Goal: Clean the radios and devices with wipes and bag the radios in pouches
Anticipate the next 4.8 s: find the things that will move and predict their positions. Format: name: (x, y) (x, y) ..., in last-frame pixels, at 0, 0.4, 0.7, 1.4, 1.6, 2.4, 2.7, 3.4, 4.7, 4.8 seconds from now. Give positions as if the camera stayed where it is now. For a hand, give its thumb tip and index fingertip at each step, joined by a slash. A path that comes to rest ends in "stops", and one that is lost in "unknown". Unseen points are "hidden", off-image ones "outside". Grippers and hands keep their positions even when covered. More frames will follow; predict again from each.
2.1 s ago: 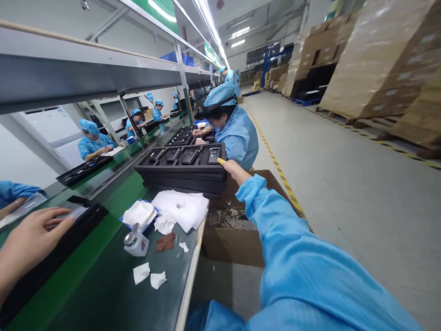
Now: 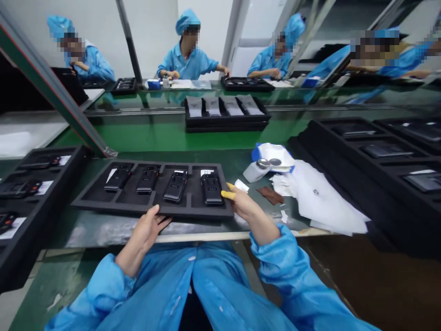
black handheld radio: (211, 187) (211, 187) (211, 187) (205, 186) (203, 185) (197, 186) (197, 186) (197, 184) (215, 188) (216, 188)
left hand: (160, 206)/(163, 204) (176, 212)/(176, 226) (171, 203)/(169, 201) (179, 200)/(173, 176) (177, 188)/(167, 173) (189, 194)/(176, 174) (189, 194)/(176, 174) (188, 198)/(180, 180) (171, 185)/(174, 181) (170, 189)/(175, 176)
right hand: (218, 194)/(215, 184) (219, 191)/(224, 180) (218, 198)/(222, 185) (202, 199)/(212, 186) (200, 201)/(209, 182) (198, 202)/(207, 178) (198, 203)/(206, 179) (198, 193)/(198, 184) (218, 191)/(208, 185) (218, 192)/(210, 184)

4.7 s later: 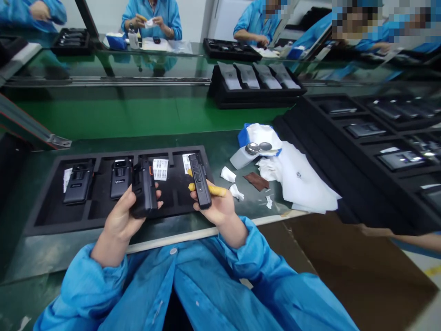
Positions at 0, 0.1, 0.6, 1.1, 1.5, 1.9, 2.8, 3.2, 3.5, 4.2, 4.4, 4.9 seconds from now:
black handheld radio: (200, 181) (201, 181) (200, 179) (194, 173) (209, 175) (194, 175) (191, 182) (195, 179) (194, 170) (189, 156) stops
black handheld radio: (144, 188) (147, 184) (161, 181) (155, 166) (159, 154) (158, 158) stops
small white wipe: (236, 192) (236, 192) (236, 192) (236, 192) (236, 192) (236, 192) (192, 187) (196, 192) (234, 187) (234, 191) stops
left hand: (141, 189)/(148, 178) (139, 196)/(148, 174) (172, 207)/(146, 161) (145, 160)/(162, 159) (153, 150)/(157, 152) (195, 191)/(182, 162) (203, 202)/(188, 172) (203, 202)/(188, 170) (206, 190)/(188, 165) (174, 193)/(158, 163) (128, 191)/(116, 172) (94, 190)/(62, 172)
right hand: (204, 185)/(192, 178) (204, 186)/(194, 177) (203, 184)/(199, 179) (201, 172)/(199, 168) (211, 177)/(211, 164) (192, 187)/(194, 168) (208, 188)/(187, 186) (213, 190)/(193, 181) (244, 192)/(237, 193) (187, 162)/(188, 156) (190, 164)/(193, 153) (122, 199)/(139, 186)

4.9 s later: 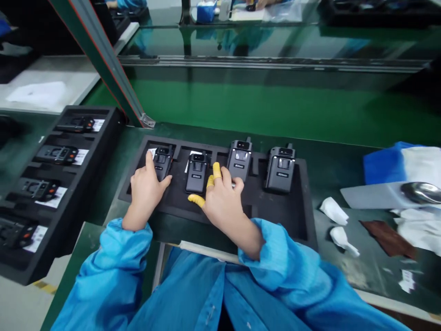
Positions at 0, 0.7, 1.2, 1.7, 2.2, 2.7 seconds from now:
black handheld radio: (197, 172) (184, 170) (196, 170) (222, 181) (246, 192) (257, 197)
black handheld radio: (162, 162) (152, 162) (160, 170) (191, 179) (208, 193) (199, 190)
left hand: (167, 176)/(147, 151) (159, 179)/(157, 166) (174, 188)/(166, 176) (206, 201)/(188, 175) (205, 201)/(197, 183) (200, 200)/(206, 175)
right hand: (192, 194)/(207, 184) (181, 189)/(189, 168) (192, 187)/(200, 160) (223, 201)/(229, 172) (240, 209)/(248, 190) (270, 205)/(246, 192)

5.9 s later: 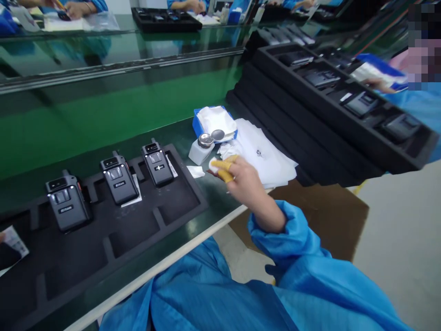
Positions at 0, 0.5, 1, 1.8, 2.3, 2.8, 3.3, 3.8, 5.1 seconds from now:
black handheld radio: hidden (49, 255) (99, 243) (92, 246) (95, 240) stops
small white wipe: (214, 165) (204, 139) (144, 180) (92, 232) (96, 230) (85, 228) (99, 218) (119, 198) (105, 232)
right hand: (219, 171)/(208, 164) (215, 144)/(207, 144) (164, 184)/(132, 187) (115, 221)/(102, 237) (118, 219)/(106, 236) (108, 219)/(96, 230) (120, 210)/(111, 221) (139, 196)/(127, 206) (129, 213)/(109, 234)

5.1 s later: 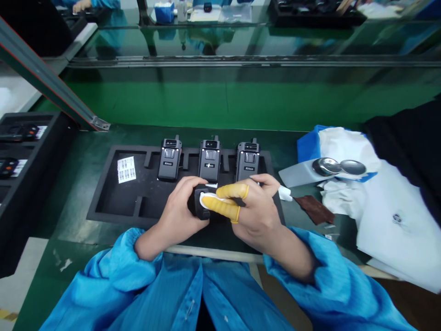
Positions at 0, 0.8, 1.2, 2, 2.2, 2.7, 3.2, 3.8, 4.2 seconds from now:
black handheld radio: (170, 159) (170, 159) (172, 154) (177, 198) (175, 201) (176, 201) stops
black handheld radio: (201, 202) (133, 157) (129, 157) stops
small white wipe: (205, 200) (232, 194) (234, 194) (178, 186) (175, 194) (174, 190) (193, 190) (189, 182) (179, 192)
left hand: (201, 210)/(208, 185) (144, 149)/(125, 142) (184, 166)/(165, 134) (183, 210)/(184, 180) (183, 208)/(186, 186) (182, 208)/(187, 188) (181, 209)/(189, 186) (181, 208)/(188, 187) (183, 210)/(188, 190)
right hand: (231, 197)/(206, 202) (245, 202)/(237, 205) (244, 201)/(234, 202) (201, 194)/(172, 187) (200, 198)/(165, 196) (199, 195)/(162, 190) (219, 194)/(187, 190) (211, 191)/(200, 199) (199, 198)/(179, 198)

